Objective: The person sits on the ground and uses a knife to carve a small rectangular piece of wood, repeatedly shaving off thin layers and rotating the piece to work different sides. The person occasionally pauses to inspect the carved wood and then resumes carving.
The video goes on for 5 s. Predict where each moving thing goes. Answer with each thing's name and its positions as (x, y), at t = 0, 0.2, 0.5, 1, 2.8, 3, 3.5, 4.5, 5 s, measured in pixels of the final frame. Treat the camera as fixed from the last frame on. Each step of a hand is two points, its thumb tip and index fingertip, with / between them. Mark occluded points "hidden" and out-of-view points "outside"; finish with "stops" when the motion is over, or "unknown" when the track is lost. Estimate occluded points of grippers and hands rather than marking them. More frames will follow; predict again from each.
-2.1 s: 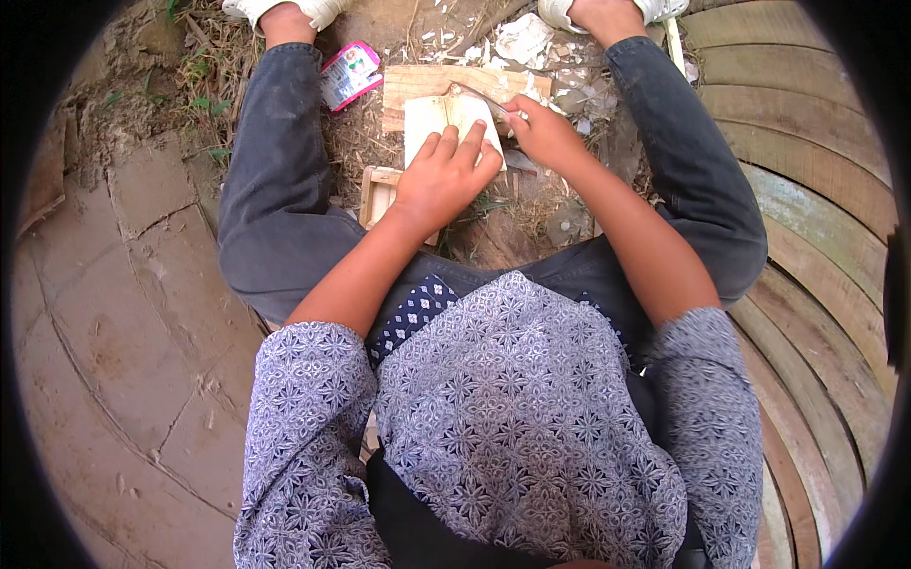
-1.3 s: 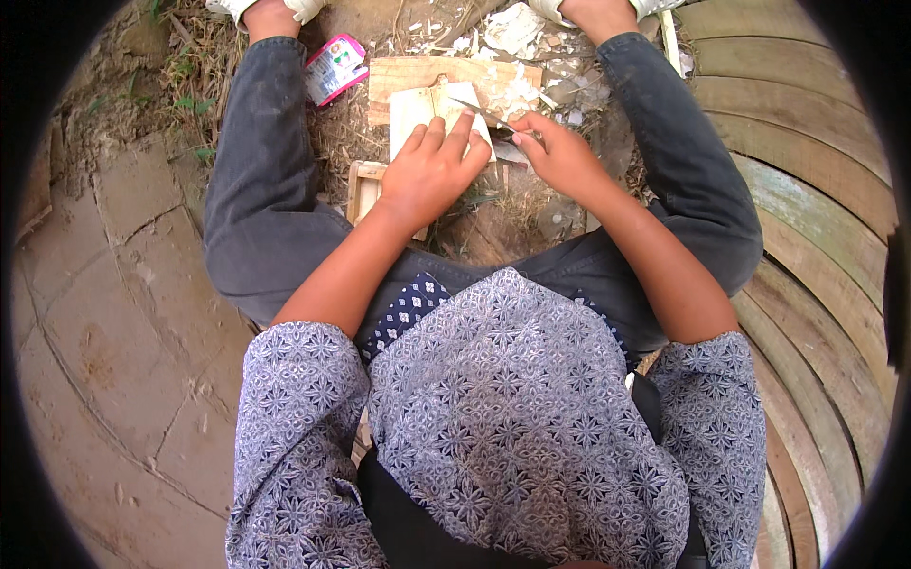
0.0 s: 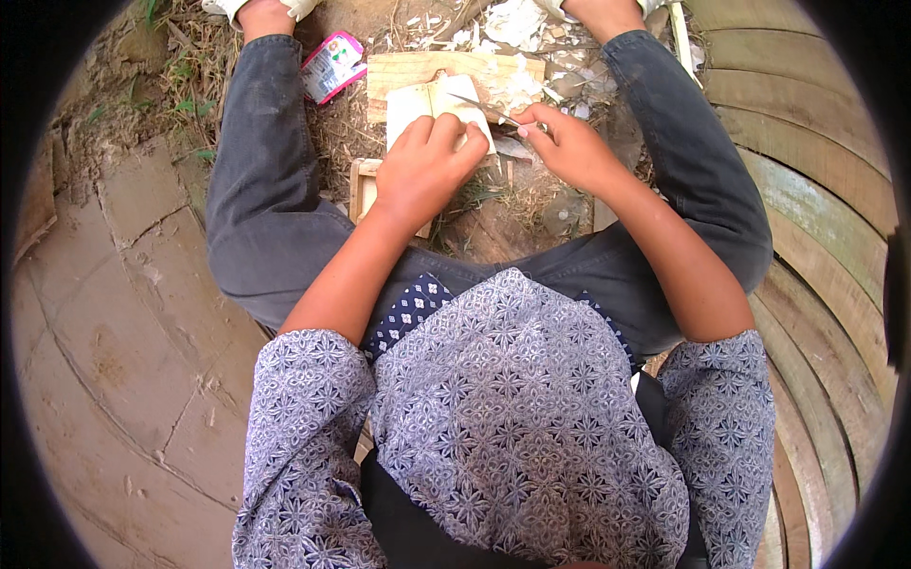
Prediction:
carving knife: (497, 114) (485, 107) (483, 85) (493, 101) (505, 117) (486, 95) (485, 87) (489, 100) (477, 76)
left hand: (463, 151)/(472, 134) (464, 148)/(472, 130) (461, 150)/(472, 120) (464, 146)/(472, 120) (465, 147)/(471, 131) (467, 146)/(474, 127) (463, 149)/(472, 117) stops
right hand: (523, 127)/(521, 121) (508, 121)/(508, 114) (502, 93)/(501, 90) (513, 116)/(514, 112) (527, 125)/(526, 120) (504, 109)/(505, 102) (504, 101)/(505, 96) (506, 111)/(506, 106) (486, 87)/(489, 85)

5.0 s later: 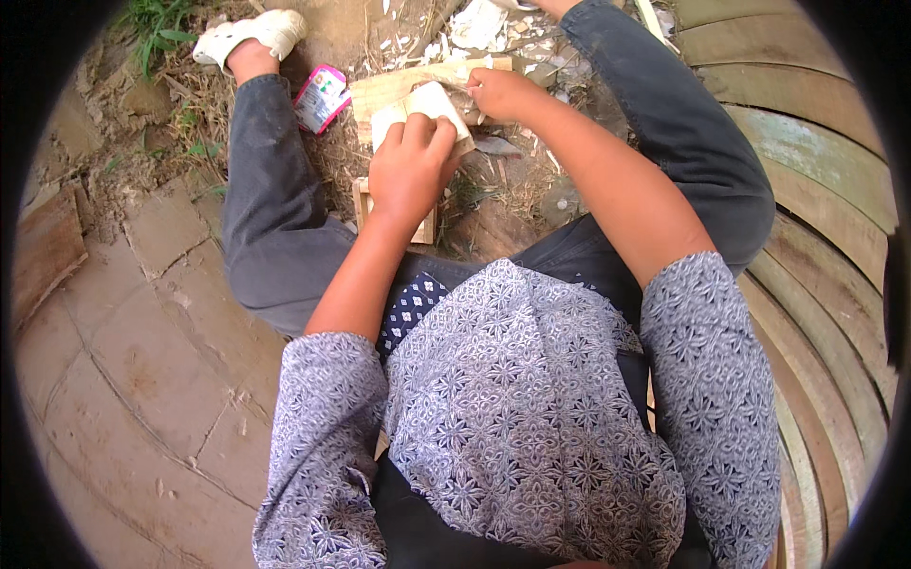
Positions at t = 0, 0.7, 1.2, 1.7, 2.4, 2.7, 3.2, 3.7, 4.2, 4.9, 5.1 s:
small pale wooden box: (423, 124) (420, 133) (427, 133) (432, 132) (436, 138) stops
carving knife: (455, 87) (485, 90) (496, 87) (495, 100) (481, 96) (487, 106) (482, 101) (480, 104) (486, 99) (466, 96) (471, 97)
left hand: (447, 155)/(445, 124) (446, 142)/(428, 110) (432, 97)/(421, 64) (461, 113)/(411, 86) (473, 127)/(441, 91) (472, 131)/(443, 102) (473, 133)/(445, 104) (466, 130)/(439, 100) stops
right hand: (465, 95)/(469, 93) (493, 98)/(493, 95) (496, 101)/(496, 91) (504, 114)/(497, 100) (490, 102)/(488, 100) (501, 118)/(500, 116) (494, 114)/(495, 112) (495, 113)/(496, 110) (494, 107)/(493, 113) (480, 107)/(481, 109) (483, 107)/(486, 108)

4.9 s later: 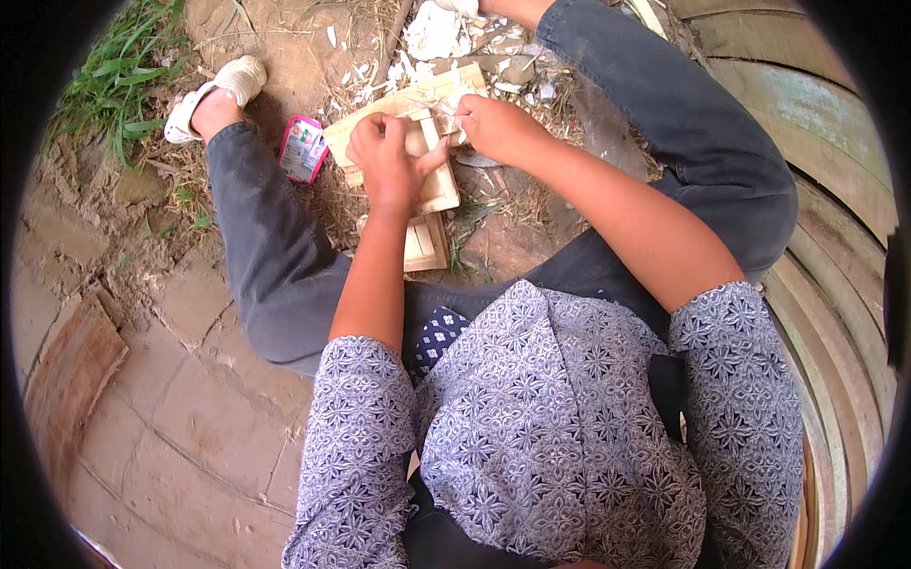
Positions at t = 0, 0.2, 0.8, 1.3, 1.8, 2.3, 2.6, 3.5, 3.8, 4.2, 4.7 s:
small pale wooden box: (419, 164) (421, 166) (411, 164) (397, 165) (396, 168) (398, 166) (396, 168) (400, 155) (416, 165) (434, 211) (428, 180)
carving knife: (444, 111) (449, 111) (475, 113) (480, 122) (447, 129) (473, 109) (478, 78) (467, 108) (471, 107) (468, 135) (473, 113)
left hand: (449, 148)/(409, 124) (451, 148)/(415, 125) (449, 140)/(415, 121) (433, 137)/(408, 127) (418, 124)/(400, 140) (424, 122)/(402, 140) (410, 116)/(382, 138) (409, 171)/(377, 184) (411, 169)/(372, 132) (429, 247)/(421, 191) (425, 211)/(408, 176)
right hand: (461, 121)/(463, 120) (464, 120)/(469, 117) (488, 138)/(479, 111) (493, 141)/(486, 124) (471, 149)/(467, 135) (484, 119)/(487, 113) (474, 100)/(479, 104) (442, 140)/(455, 133) (454, 145)/(464, 137) (465, 160)/(469, 156) (454, 137)/(465, 134)

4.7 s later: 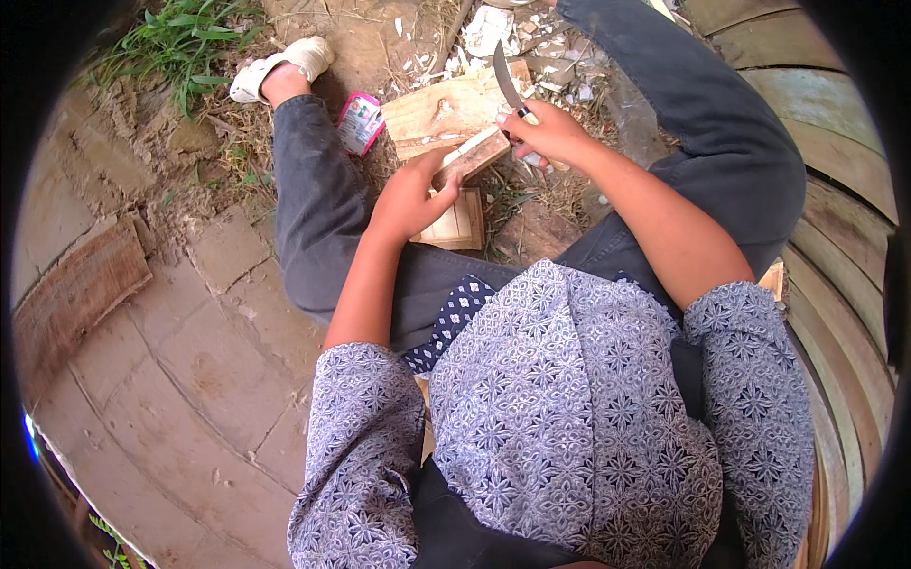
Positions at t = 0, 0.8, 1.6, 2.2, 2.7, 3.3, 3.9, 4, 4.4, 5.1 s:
small pale wooden box: (470, 158) (428, 109) (430, 106) (433, 140) (441, 142) (450, 149) (459, 149) (461, 145) (461, 145) (453, 141)
carving knife: (517, 102) (518, 91) (510, 73) (514, 90) (506, 100) (491, 129) (488, 118) (485, 112) (488, 122) (471, 109)
left hand: (463, 184)/(452, 152) (426, 112)/(383, 87) (442, 150)/(438, 133) (371, 125)/(402, 115) (389, 124)/(410, 120) (413, 121)/(403, 130) (458, 130)/(454, 127) (460, 129)/(455, 125) (458, 122)/(426, 117) (420, 106)/(436, 109)
right hand: (498, 120)/(509, 123) (515, 101)/(524, 98) (498, 86)/(510, 80) (513, 103)/(516, 89) (506, 115)/(510, 100) (502, 141)/(495, 126) (501, 133)/(504, 127) (500, 127)/(505, 121) (499, 131)/(501, 124) (486, 122)/(490, 115)

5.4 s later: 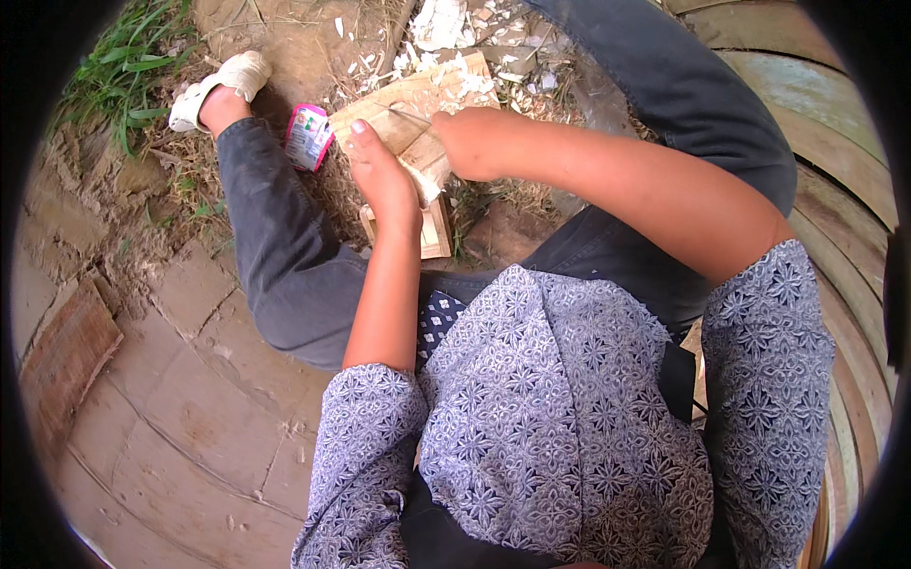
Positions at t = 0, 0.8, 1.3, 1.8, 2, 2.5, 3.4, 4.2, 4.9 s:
carving knife: (424, 122) (430, 115) (427, 114) (413, 112) (416, 115) (421, 117) (435, 127) (400, 107) (404, 101)
left hand: (353, 124)/(383, 122) (362, 118)/(394, 123) (369, 117)/(398, 126) (354, 114)/(386, 116) (379, 113)/(379, 107) (378, 118)/(375, 111) (388, 124)/(374, 110) (386, 119)/(378, 106) (398, 117)/(391, 104)
right hand: (457, 148)/(452, 129) (473, 144)/(477, 140) (479, 137)/(475, 129) (452, 144)/(450, 137) (459, 148)/(455, 140) (464, 148)/(463, 143) (458, 141)/(450, 128) (417, 115)/(413, 109) (428, 115)/(419, 105)

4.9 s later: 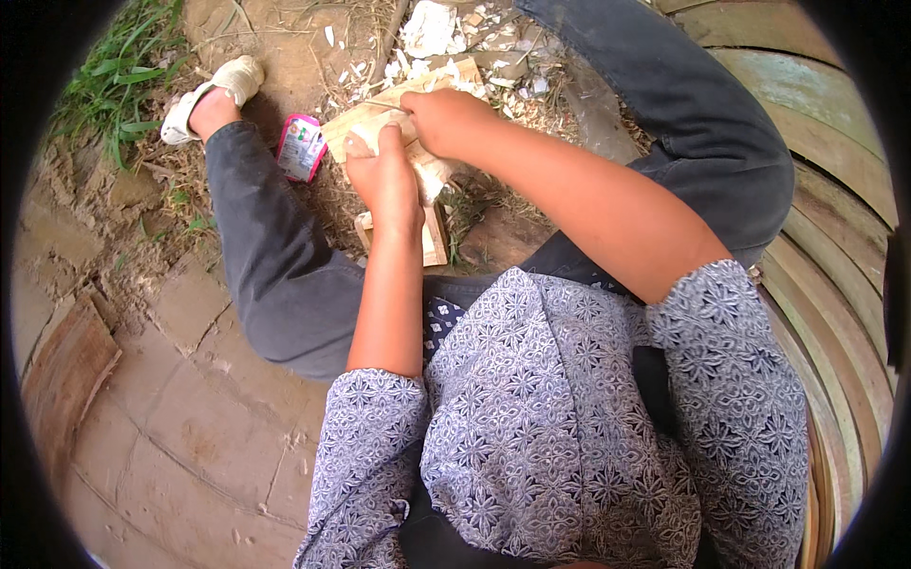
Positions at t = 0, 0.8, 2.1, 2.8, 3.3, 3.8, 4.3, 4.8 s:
carving knife: (397, 107) (412, 102) (441, 122) (416, 109) (434, 122) (439, 122) (433, 117) (426, 115)
right hand: (422, 120)/(413, 110) (428, 109)/(422, 101) (460, 135)/(455, 121) (446, 129)/(442, 112) (457, 141)/(454, 122) (454, 140)/(455, 123) (455, 138)/(453, 117) (458, 137)/(451, 115)

